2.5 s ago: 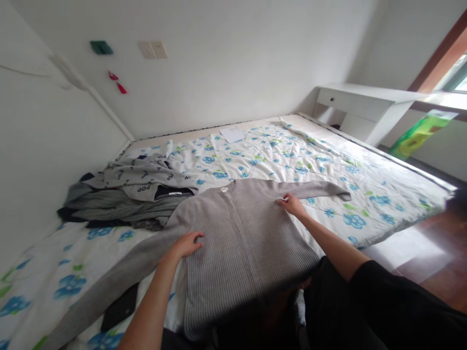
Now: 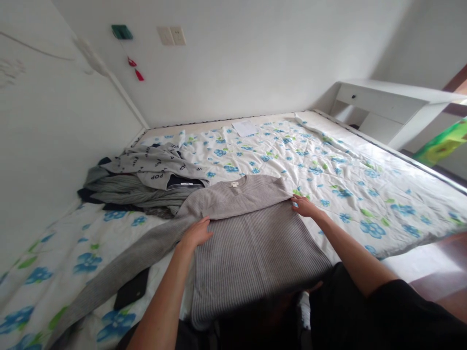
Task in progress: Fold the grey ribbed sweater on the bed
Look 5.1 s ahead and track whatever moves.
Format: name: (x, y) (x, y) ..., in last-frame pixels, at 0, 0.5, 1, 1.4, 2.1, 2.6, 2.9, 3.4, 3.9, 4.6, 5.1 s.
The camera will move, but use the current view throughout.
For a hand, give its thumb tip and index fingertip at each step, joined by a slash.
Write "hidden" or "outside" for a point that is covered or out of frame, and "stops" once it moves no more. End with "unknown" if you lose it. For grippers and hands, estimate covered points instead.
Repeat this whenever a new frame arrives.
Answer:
right hand: (292, 209)/(288, 201) (291, 210)/(288, 209) (289, 208)/(286, 209) (289, 191)/(289, 194) (278, 179)/(283, 183) (283, 201)/(291, 201) (286, 201)/(289, 199) (273, 194)/(275, 184) (271, 188)/(280, 181) (258, 197)/(263, 187) (277, 189)/(284, 182)

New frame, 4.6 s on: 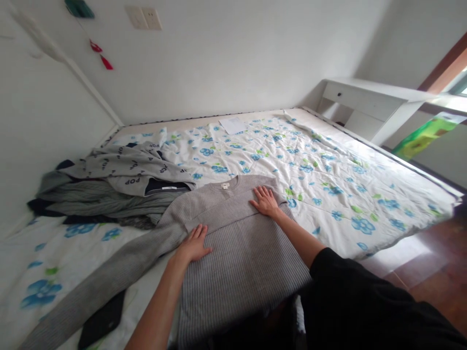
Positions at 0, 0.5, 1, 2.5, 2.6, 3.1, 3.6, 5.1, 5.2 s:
grey ribbed sweater: (239, 239) (242, 238) (239, 238) (247, 240) (249, 239) (242, 240) (241, 243) (241, 236) (241, 236)
left hand: (210, 249)/(205, 227) (211, 250)/(207, 228) (211, 249)/(205, 228) (207, 248)/(205, 231) (192, 251)/(191, 239) outside outside (186, 243)/(186, 238) (185, 243)/(186, 239)
right hand: (251, 200)/(255, 189) (270, 190)/(277, 182) (236, 211)/(236, 198) (282, 206)/(285, 196) (285, 212)/(289, 202) (292, 229)/(294, 217) unknown

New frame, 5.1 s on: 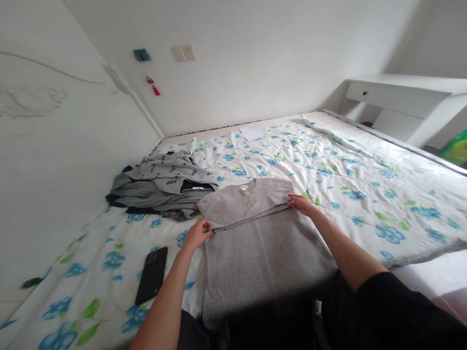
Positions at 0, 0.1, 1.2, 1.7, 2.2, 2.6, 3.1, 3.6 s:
left hand: (210, 233)/(210, 229) (209, 233)/(210, 230) (211, 228)/(216, 226) (207, 215)/(204, 217) (211, 216)/(206, 216) (215, 227)/(210, 224) (212, 235)/(209, 233) (214, 255)/(204, 251)
right hand: (288, 198)/(287, 196) (289, 196)/(287, 196) (298, 204)/(294, 202) (295, 199)/(297, 199) (291, 202)/(295, 204) (292, 202)/(296, 205) unknown

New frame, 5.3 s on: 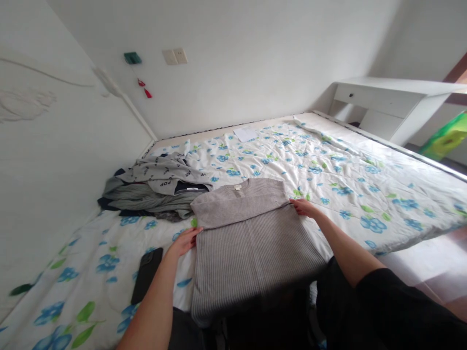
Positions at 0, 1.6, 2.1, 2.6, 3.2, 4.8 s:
grey ribbed sweater: (250, 234) (250, 234) (251, 240) (255, 253) (257, 259) (259, 250)
left hand: (208, 229)/(202, 229) (210, 215)/(209, 213) (207, 198)/(204, 193) unknown

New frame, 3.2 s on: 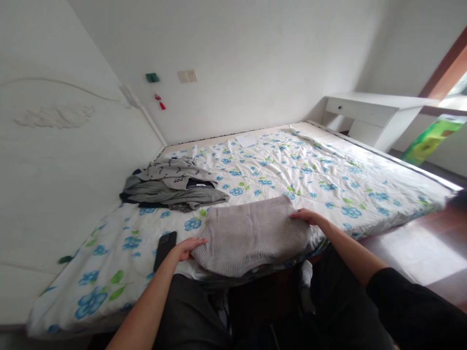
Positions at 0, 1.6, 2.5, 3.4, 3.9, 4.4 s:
grey ribbed sweater: (254, 236) (256, 232) (254, 220) stops
left hand: (211, 242)/(207, 240) (219, 217)/(216, 221) (214, 233)/(209, 229) (205, 236)/(199, 232) (244, 254)/(244, 252) (244, 256)/(242, 259)
right hand: (288, 217)/(291, 216) (286, 202)/(287, 204) (295, 210)/(298, 211) (301, 211)/(302, 206) (288, 243)/(282, 242) (283, 240)/(285, 245)

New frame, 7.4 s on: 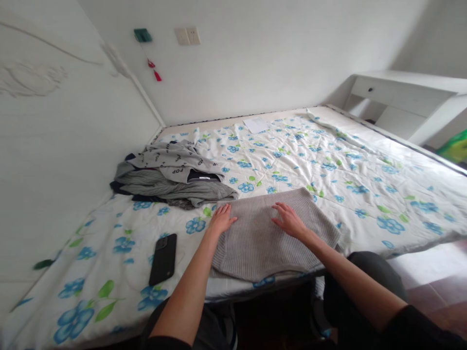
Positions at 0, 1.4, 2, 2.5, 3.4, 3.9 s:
right hand: (274, 218)/(271, 206) (301, 194)/(298, 189) (304, 191)/(308, 193) (300, 193)/(296, 195) (241, 216)/(237, 206) (296, 199)/(293, 194)

